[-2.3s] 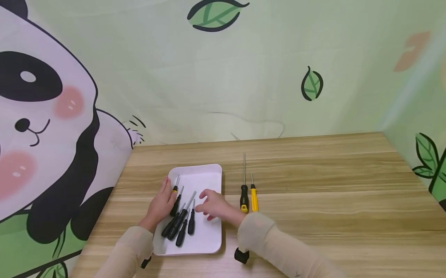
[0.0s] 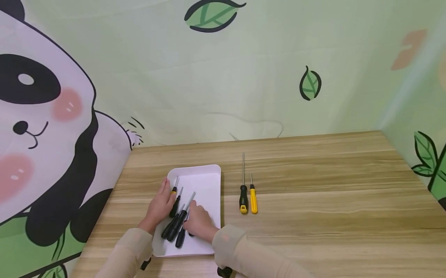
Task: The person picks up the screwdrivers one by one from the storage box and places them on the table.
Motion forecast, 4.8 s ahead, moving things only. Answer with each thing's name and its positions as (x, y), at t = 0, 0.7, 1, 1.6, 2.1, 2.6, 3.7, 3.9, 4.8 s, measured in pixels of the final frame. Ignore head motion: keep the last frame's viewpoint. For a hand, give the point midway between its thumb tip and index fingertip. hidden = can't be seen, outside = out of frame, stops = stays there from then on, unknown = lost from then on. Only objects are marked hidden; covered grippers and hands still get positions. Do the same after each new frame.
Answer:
small black screwdriver: (191, 229) (192, 226) (188, 228) (189, 220) (193, 215) (201, 208) (224, 193) (231, 192) (254, 188)
right hand: (189, 211) (189, 211) (186, 213) (187, 207) (190, 202) (197, 197) (220, 184) (225, 182) (247, 179)

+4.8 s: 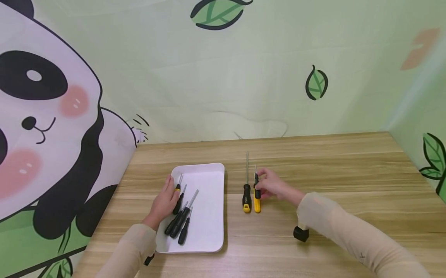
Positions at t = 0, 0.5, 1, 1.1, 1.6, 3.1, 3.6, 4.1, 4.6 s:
small black screwdriver: (257, 187) (261, 190) (263, 195) (263, 195) (264, 196) stops
right hand: (251, 178) (254, 182) (256, 186) stops

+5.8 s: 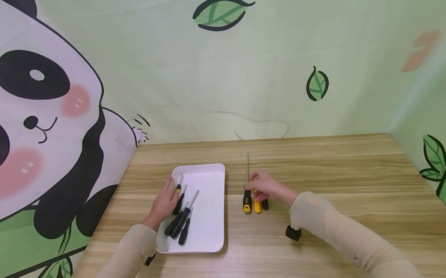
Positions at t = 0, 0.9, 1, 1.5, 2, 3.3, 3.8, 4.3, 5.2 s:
right hand: (243, 180) (217, 186) (214, 188) (203, 196) (197, 203) (186, 216) stops

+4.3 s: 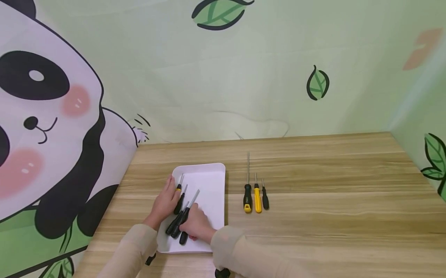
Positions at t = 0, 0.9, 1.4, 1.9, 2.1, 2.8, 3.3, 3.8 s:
small black screwdriver: (185, 234) (188, 236) (190, 237) (193, 231) (194, 227) (201, 219) (202, 215) (210, 212)
right hand: (187, 213) (187, 216) (187, 217) (191, 211) (193, 210) (200, 206) (200, 203) (207, 198)

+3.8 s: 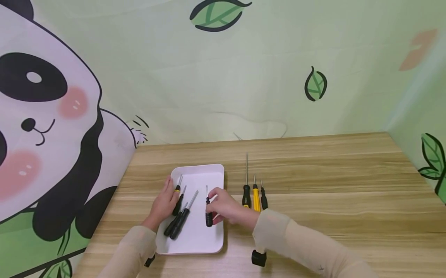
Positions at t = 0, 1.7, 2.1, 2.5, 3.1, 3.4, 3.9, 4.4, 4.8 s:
small black screwdriver: (208, 212) (254, 189) (263, 187) (268, 188) (272, 193) (272, 194) stops
right hand: (205, 199) (249, 179) (256, 178) (261, 179) (263, 183) (263, 184) stops

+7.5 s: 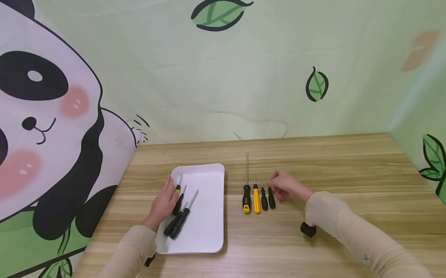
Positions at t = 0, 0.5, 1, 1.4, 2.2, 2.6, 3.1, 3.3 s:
right hand: (263, 179) (253, 177) (240, 177) (231, 178) (210, 187) (203, 192) (195, 197) (193, 200)

